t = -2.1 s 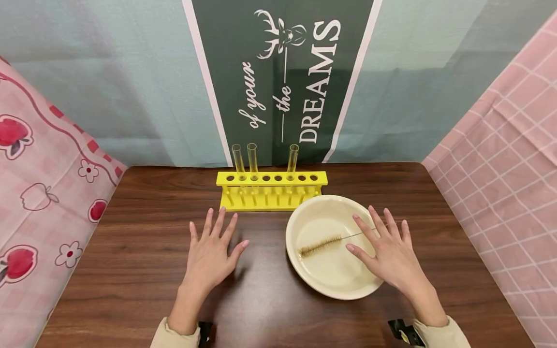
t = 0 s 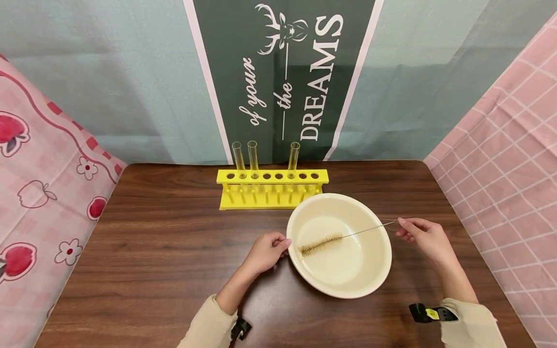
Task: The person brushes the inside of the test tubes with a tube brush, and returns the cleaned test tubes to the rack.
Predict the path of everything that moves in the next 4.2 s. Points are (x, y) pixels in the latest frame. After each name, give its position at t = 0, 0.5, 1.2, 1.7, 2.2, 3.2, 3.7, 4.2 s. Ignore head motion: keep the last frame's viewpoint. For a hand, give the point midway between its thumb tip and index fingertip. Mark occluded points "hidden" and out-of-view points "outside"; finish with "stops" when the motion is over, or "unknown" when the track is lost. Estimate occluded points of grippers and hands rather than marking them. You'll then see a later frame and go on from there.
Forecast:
cream plastic basin: (339, 245) (332, 245) (297, 247) (282, 246) stops
wire test tube brush: (346, 236) (339, 236) (306, 237) (294, 237) stops
left hand: (295, 246) (287, 247) (251, 246) (236, 246) (235, 246) (232, 231) (231, 195) (238, 171)
right hand: (408, 224) (405, 226) (377, 231) (357, 222) (343, 229) stops

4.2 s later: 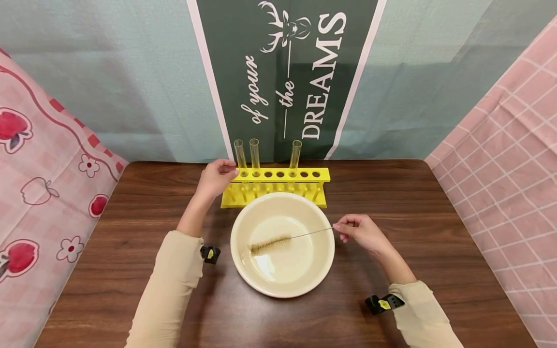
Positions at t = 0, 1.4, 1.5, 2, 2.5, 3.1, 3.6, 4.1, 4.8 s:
clear glass test tube: (243, 165) (243, 166) (243, 166) (242, 165) (241, 158) (236, 146) (228, 160) (220, 190) (220, 215)
left hand: (240, 169) (249, 166) (249, 165) (249, 164) (248, 156) (243, 146) (235, 160) (226, 195) (228, 221)

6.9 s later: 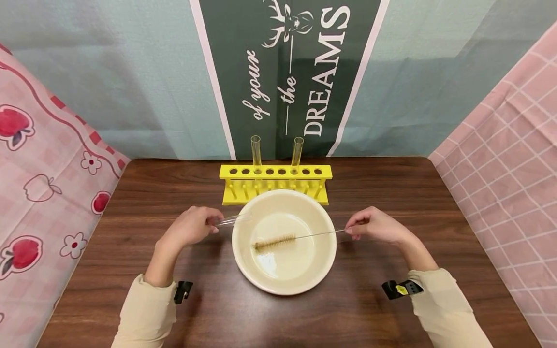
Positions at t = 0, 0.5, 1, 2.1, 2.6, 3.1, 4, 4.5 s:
wire test tube brush: (302, 237) (304, 236) (313, 217) (311, 219) (311, 221) (309, 223) (302, 221) (301, 222)
clear glass test tube: (211, 224) (209, 225) (211, 227) (214, 227) (214, 229) (215, 229) (220, 229) (225, 228)
left hand: (223, 228) (222, 229) (222, 230) (228, 232) (229, 232) (230, 233) (235, 232) (243, 232)
right hand: (354, 234) (357, 232) (370, 220) (367, 224) (367, 224) (364, 226) (356, 227) (355, 226)

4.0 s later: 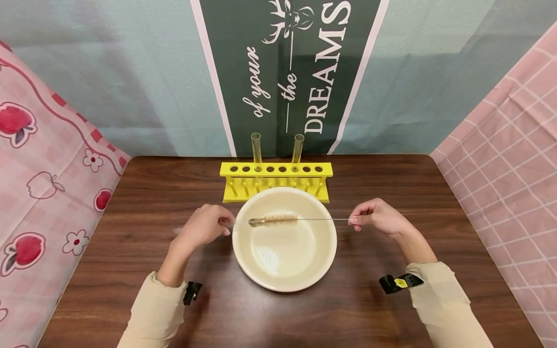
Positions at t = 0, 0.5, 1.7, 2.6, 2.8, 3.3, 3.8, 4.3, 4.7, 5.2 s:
wire test tube brush: (303, 218) (301, 220) (304, 219) (294, 218) (290, 219) (282, 220) (275, 221) (267, 223) stops
clear glass test tube: (220, 226) (226, 225) (230, 224) (237, 223) (239, 223) (241, 223) (244, 224) (244, 224) stops
left hand: (235, 230) (243, 229) (246, 226) (253, 226) (255, 227) (262, 228) (264, 227) (267, 226) stops
right hand: (357, 225) (356, 224) (359, 224) (349, 222) (346, 222) (336, 224) (329, 224) (320, 226) stops

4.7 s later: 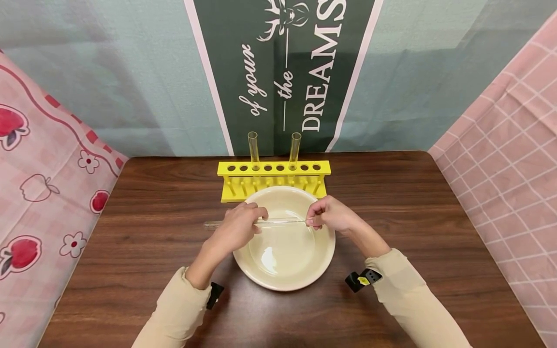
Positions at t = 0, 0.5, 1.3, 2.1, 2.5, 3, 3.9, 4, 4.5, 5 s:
right hand: (314, 225) (316, 224) (317, 222) (321, 221) (322, 221) (323, 222) (321, 217) (321, 216) stops

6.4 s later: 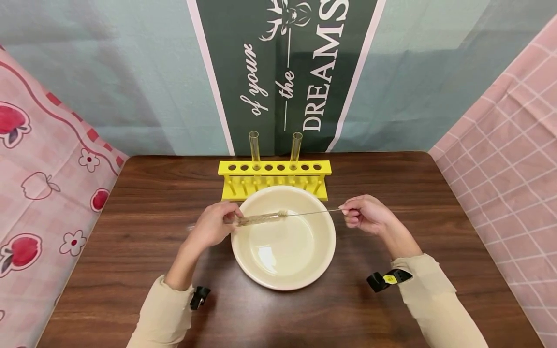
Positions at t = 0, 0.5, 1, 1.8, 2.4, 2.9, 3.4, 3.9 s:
wire test tube brush: (292, 215) (303, 215) (308, 216) (314, 218) (313, 218) (308, 219) (299, 218) (289, 217)
clear glass test tube: (233, 222) (223, 224) (219, 225) (219, 226) (219, 223) (221, 221) (228, 218) (232, 217)
left hand: (243, 225) (234, 228) (229, 229) (227, 230) (229, 227) (232, 226) (238, 224) (242, 222)
right hand: (350, 211) (362, 212) (368, 214) (374, 219) (371, 224) (363, 226) (353, 225) (342, 225)

